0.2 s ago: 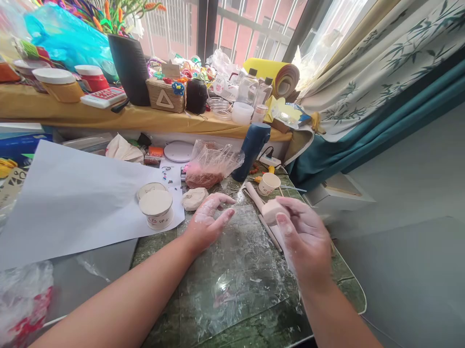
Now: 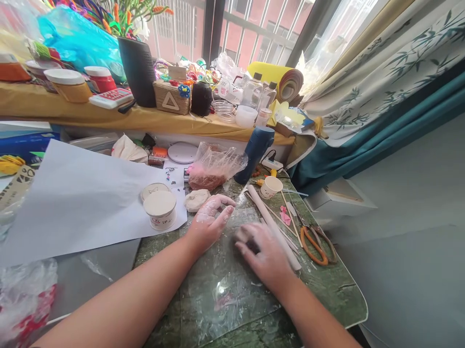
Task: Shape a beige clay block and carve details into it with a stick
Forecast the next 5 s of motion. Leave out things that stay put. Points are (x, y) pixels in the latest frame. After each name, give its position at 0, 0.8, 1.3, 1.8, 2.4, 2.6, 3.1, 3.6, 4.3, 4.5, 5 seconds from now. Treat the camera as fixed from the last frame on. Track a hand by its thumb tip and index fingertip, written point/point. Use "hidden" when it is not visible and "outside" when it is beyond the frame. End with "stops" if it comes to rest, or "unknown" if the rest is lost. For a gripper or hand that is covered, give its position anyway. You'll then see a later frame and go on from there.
small beige clay block: (243, 236) (235, 232) (266, 222) (240, 233) (250, 233) (266, 217) (235, 237) (236, 234) (236, 236) (247, 232) (249, 233)
left hand: (232, 207)/(235, 207) (232, 206)/(235, 208) (233, 207)/(235, 208) (235, 209)/(237, 210) (250, 246)/(258, 222) (238, 218)/(242, 208) (232, 208)/(236, 207) (232, 208)/(235, 207) (232, 207)/(236, 207) (236, 213)/(238, 210) (249, 243)/(259, 225)
right hand: (245, 243)/(244, 226) (238, 243)/(243, 220) (256, 237)/(262, 220) (239, 241)/(243, 224) (257, 225)/(249, 220) (264, 230)/(268, 216) (232, 244)/(232, 231) (235, 246)/(240, 228) (233, 245)/(237, 226) (245, 240)/(245, 224) (253, 233)/(247, 220)

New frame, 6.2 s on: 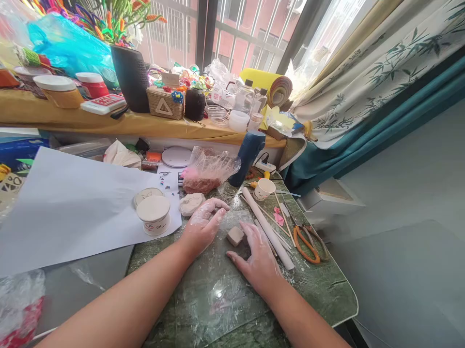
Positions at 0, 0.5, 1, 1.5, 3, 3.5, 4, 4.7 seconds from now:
small beige clay block: (235, 236) (249, 224) (243, 234) (234, 240) (229, 259) (257, 224) (240, 233) (235, 236)
right hand: (236, 244)/(242, 220) (243, 235)/(245, 219) (236, 239)/(240, 225) (232, 247)/(240, 229) (230, 267)/(226, 241) (253, 239)/(257, 218) (238, 238)/(239, 221) (235, 241)/(233, 224)

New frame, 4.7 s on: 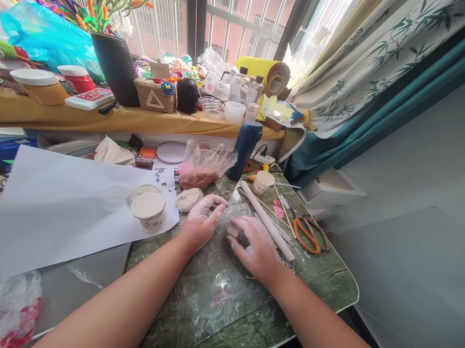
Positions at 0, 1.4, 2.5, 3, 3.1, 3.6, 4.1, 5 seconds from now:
small beige clay block: (233, 231) hidden (232, 231) (235, 218) (235, 214) (258, 204) (235, 228) (249, 209)
left hand: (224, 205)/(228, 206) (233, 221)/(235, 204) (222, 202)/(225, 202) (236, 228)/(237, 209) (236, 226)/(238, 205) (226, 208)/(229, 200) (224, 204)/(228, 204) (224, 205)/(229, 205)

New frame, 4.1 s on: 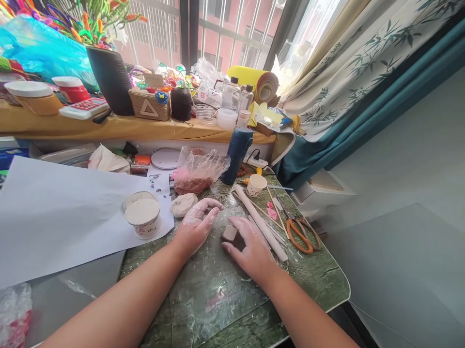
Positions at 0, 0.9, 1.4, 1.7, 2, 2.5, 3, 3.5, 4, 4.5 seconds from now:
small beige clay block: (230, 233) (241, 213) (225, 237) (241, 222) (226, 236) (232, 232) (232, 230) (230, 235) (249, 211) (221, 246)
left hand: (218, 209)/(222, 209) (219, 210)/(223, 210) (218, 210)/(223, 211) (218, 209)/(222, 210) (219, 209)/(223, 210) (227, 224)/(228, 213) (234, 247)/(238, 223) (213, 203)/(214, 202) (216, 204)/(217, 206) (216, 204)/(217, 206)
right hand: (229, 243)/(229, 223) (236, 229)/(238, 211) (225, 241)/(222, 227) (239, 236)/(240, 218) (229, 245)/(234, 219) (235, 243)/(231, 226) (233, 234)/(233, 220) (234, 242)/(234, 223) (242, 226)/(245, 207) (219, 253)/(215, 234)

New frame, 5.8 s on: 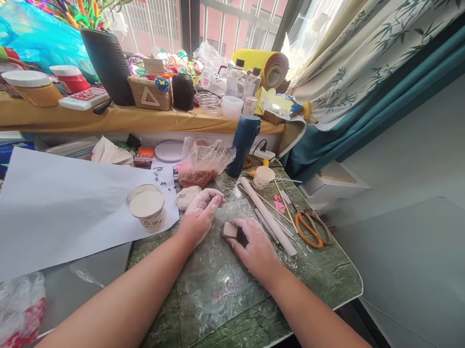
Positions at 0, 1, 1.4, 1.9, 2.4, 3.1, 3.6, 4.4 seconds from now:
small beige clay block: (230, 230) (252, 207) (228, 234) (244, 225) (248, 219) (280, 199) (229, 231) (228, 232)
left hand: (221, 196)/(223, 199) (229, 211)/(229, 199) (218, 198)/(221, 197) stops
right hand: (231, 240)/(230, 224) (261, 206)/(259, 201) (240, 237)/(240, 219) (235, 238)/(238, 220) (250, 231)/(261, 206) (261, 222)/(277, 197) (232, 240)/(232, 221) (239, 238)/(240, 215)

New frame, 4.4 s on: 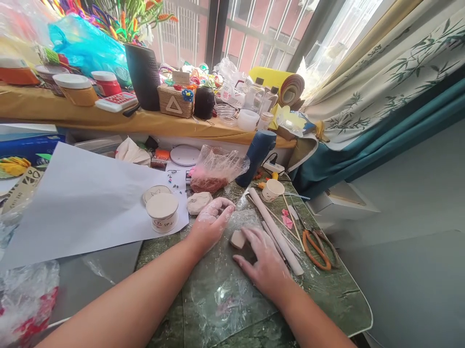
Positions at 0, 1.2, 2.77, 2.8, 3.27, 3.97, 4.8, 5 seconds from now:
small beige clay block: (238, 239) (238, 231) (253, 225) (252, 227) (226, 241) (202, 265) (253, 246) (262, 243)
left hand: (233, 206)/(235, 209) (239, 216)/(240, 213) (246, 231)/(249, 218) (248, 236)/(252, 219) (244, 247)/(231, 234) (203, 226)/(207, 256) unknown
right hand: (249, 247)/(252, 224) (241, 243)/(240, 231) (270, 216)/(249, 212) (270, 216)/(247, 212) (266, 220)/(252, 218) (265, 223)/(252, 225) (263, 221)/(250, 221) (272, 222)/(257, 225)

